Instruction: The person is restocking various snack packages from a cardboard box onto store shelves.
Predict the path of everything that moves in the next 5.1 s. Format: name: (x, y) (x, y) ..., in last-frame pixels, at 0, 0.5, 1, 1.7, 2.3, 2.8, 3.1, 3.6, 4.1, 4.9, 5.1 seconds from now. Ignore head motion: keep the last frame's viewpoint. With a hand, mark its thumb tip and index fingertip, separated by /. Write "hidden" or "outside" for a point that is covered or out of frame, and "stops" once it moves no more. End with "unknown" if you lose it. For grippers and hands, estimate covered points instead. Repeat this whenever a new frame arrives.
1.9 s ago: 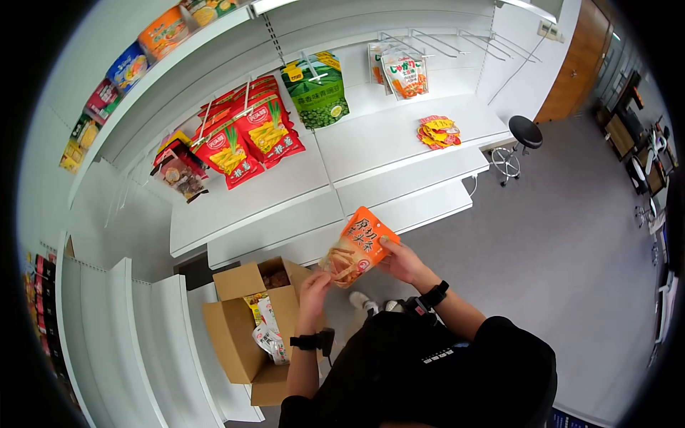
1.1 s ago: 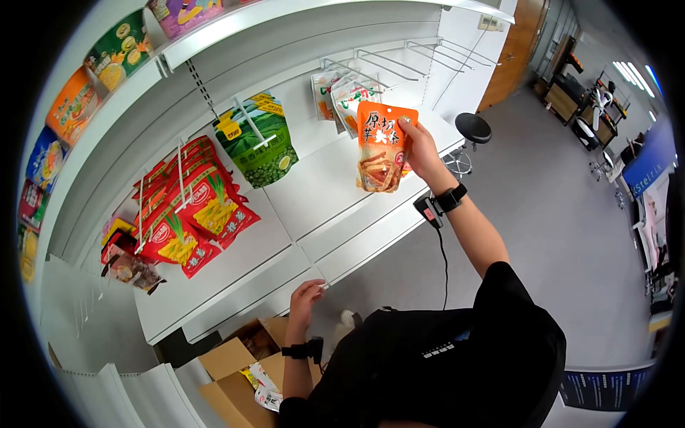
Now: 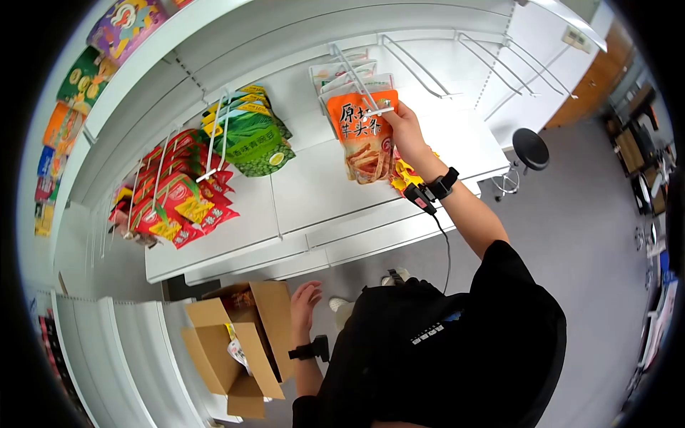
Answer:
orange taro stick snack bag: (365, 135) (363, 118) stops
white Calbee Jagariko pouch: hidden hidden hidden (251, 367) (251, 367) (251, 367) (251, 365) (256, 363) (235, 360) (254, 316) (301, 311)
left hand: (310, 288)/(315, 283) (308, 323)/(312, 317) (283, 376)/(287, 370) (273, 418)/(274, 413) (228, 391)/(232, 387) (255, 372)/(259, 373) (251, 368)/(253, 370) (255, 368)/(256, 366) (248, 372)/(250, 373) (243, 334)/(241, 332) (278, 326)/(278, 324)
right hand: (381, 105)/(375, 104) (395, 105)/(393, 104) (348, 243)/(342, 243) (206, 336)/(209, 338) (187, 324)/(190, 327) (220, 323)/(222, 327) (232, 335)/(233, 339) (236, 339)/(238, 343) (249, 338)/(249, 342) (345, 305)/(341, 302) (326, 310)/(329, 293)

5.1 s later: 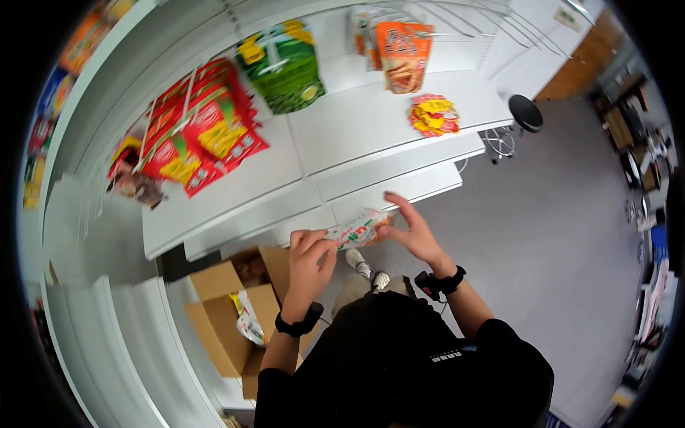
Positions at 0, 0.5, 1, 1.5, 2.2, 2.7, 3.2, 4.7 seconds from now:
white Calbee Jagariko pouch: (359, 229) (405, 164) (419, 101) (426, 76) (425, 72) (417, 65) (409, 60) (409, 60)
left hand: (334, 249)/(335, 244) (376, 166)/(377, 150) (400, 132)/(395, 117) (422, 101)/(415, 95) (421, 90)/(414, 86) (409, 103)/(398, 96) (348, 196)/(340, 189) (243, 354)/(248, 352)
right hand: (387, 222)/(387, 206) (422, 176)/(419, 174) (440, 107)/(434, 102) (447, 77)/(439, 75) (445, 68)/(439, 69) (435, 63)/(429, 66) (446, 85)/(440, 85) (201, 289)/(206, 296)

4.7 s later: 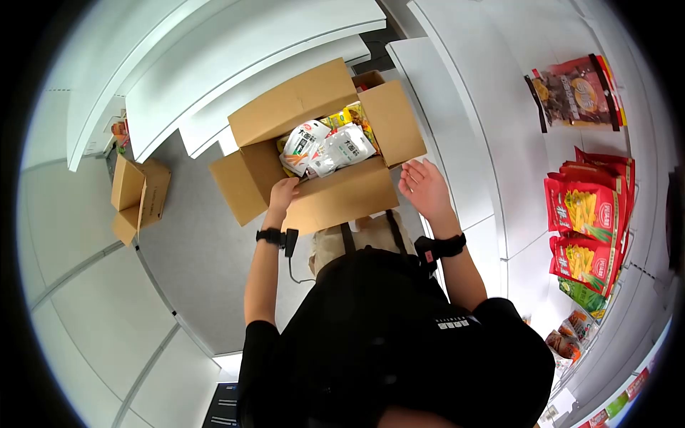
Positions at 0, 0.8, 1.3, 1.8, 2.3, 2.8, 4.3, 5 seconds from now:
white Weilong spicy strip pouch: (303, 146) (310, 140) (312, 146) (321, 188) (388, 259) (458, 382) (528, 396) (543, 389)
left hand: (296, 179)/(297, 179) (307, 139)/(302, 137) (298, 151)/(298, 152) (292, 190)/(299, 192) (350, 260)/(357, 261) (448, 362)/(447, 358) (516, 376)/(519, 372) (531, 375)/(536, 369)
right hand: (425, 160)/(413, 164) (418, 235)/(407, 233) (411, 241)/(399, 240) (376, 229)/(366, 227) (399, 273)/(395, 265) (448, 388)/(447, 383) (519, 391)/(521, 385) (536, 383)/(534, 380)

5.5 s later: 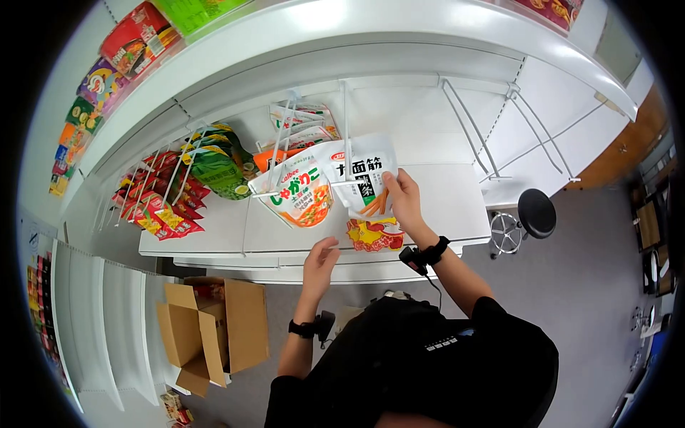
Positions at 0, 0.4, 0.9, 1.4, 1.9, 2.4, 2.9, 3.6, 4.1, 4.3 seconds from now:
white Weilong spicy strip pouch: (361, 177) (356, 144) (351, 139) (343, 135) stops
white Weilong spicy strip pouch: (201, 326) (201, 326) (201, 326) (201, 326) (201, 326) (201, 326) (201, 326) (201, 326) (213, 322) (216, 323)
left hand: (336, 253)/(335, 240) (323, 269)/(320, 260) (308, 288)/(310, 282) (236, 362)/(241, 359) (231, 422)/(233, 418) (205, 413)/(208, 409) (186, 380)/(190, 379) (196, 342)/(200, 344) (213, 338)/(215, 339) (216, 336)/(217, 337)
right hand: (386, 175)/(383, 183) (380, 142)/(379, 150) (376, 138)/(375, 144) (333, 259)/(335, 271) (219, 338)/(226, 343) (179, 334)/(184, 337) (183, 322)/(184, 327) (190, 328)/(189, 333) (210, 337)/(207, 340) (216, 337)/(213, 340)

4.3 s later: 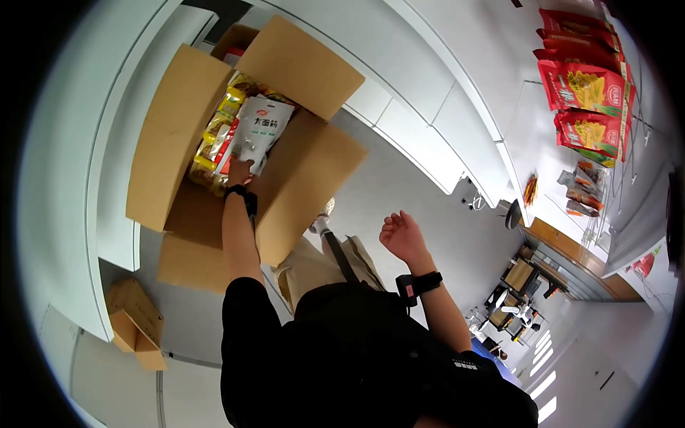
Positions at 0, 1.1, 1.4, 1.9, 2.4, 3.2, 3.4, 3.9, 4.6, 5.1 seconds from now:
white Weilong spicy strip pouch: (257, 133) (280, 166) (421, 192) (499, 266) (514, 277) (552, 237) (561, 225) (565, 213) (569, 213) (573, 191)
left hand: (253, 160)/(238, 158) (281, 207)/(272, 211) (406, 246)/(394, 241) (509, 283)/(501, 272) (525, 300)/(525, 293) (552, 250)/(552, 244) (558, 244)/(559, 239) (560, 234)/(559, 229) stops
right hand: (401, 211)/(395, 216) (412, 209)/(401, 214) (467, 261)/(448, 237) (509, 304)/(505, 294) (513, 300)/(511, 289) (566, 260)/(566, 253) (576, 247)/(574, 243) (581, 236)/(580, 231) (582, 233)/(581, 228) (586, 214)/(584, 209)

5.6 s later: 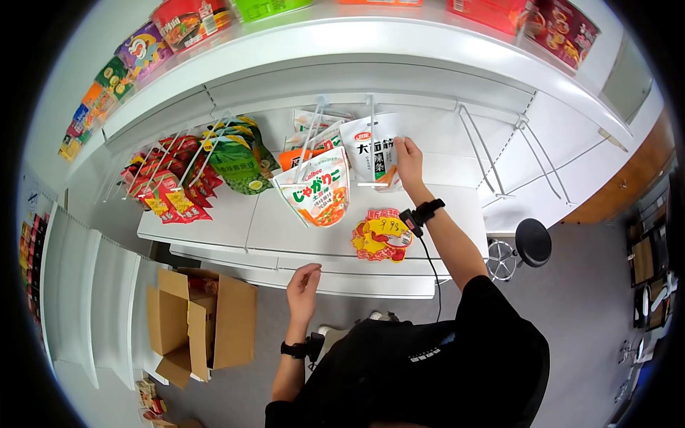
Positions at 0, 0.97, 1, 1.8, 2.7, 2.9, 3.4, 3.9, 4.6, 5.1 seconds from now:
white and red snack packet: (191, 321) (191, 321) (191, 321) (191, 321) (191, 321) (191, 321) (191, 321) (200, 318) (182, 320) (161, 314)
left hand: (317, 273)/(317, 267) (213, 370)/(216, 368) (211, 374)/(214, 372) (185, 398)/(189, 396) (178, 341)/(182, 343) (183, 334)/(186, 336) (198, 323)/(197, 322) (201, 317)/(201, 315) (185, 325)/(186, 328) (167, 317)/(172, 316)
right hand: (397, 138)/(393, 147) (313, 292)/(309, 296) (301, 295)/(299, 298) (185, 305)/(185, 310) (189, 295)/(186, 299) (188, 302)/(185, 306) (197, 320)/(197, 323) (204, 327)/(204, 329) (203, 323)/(201, 325) (184, 330)/(188, 326)

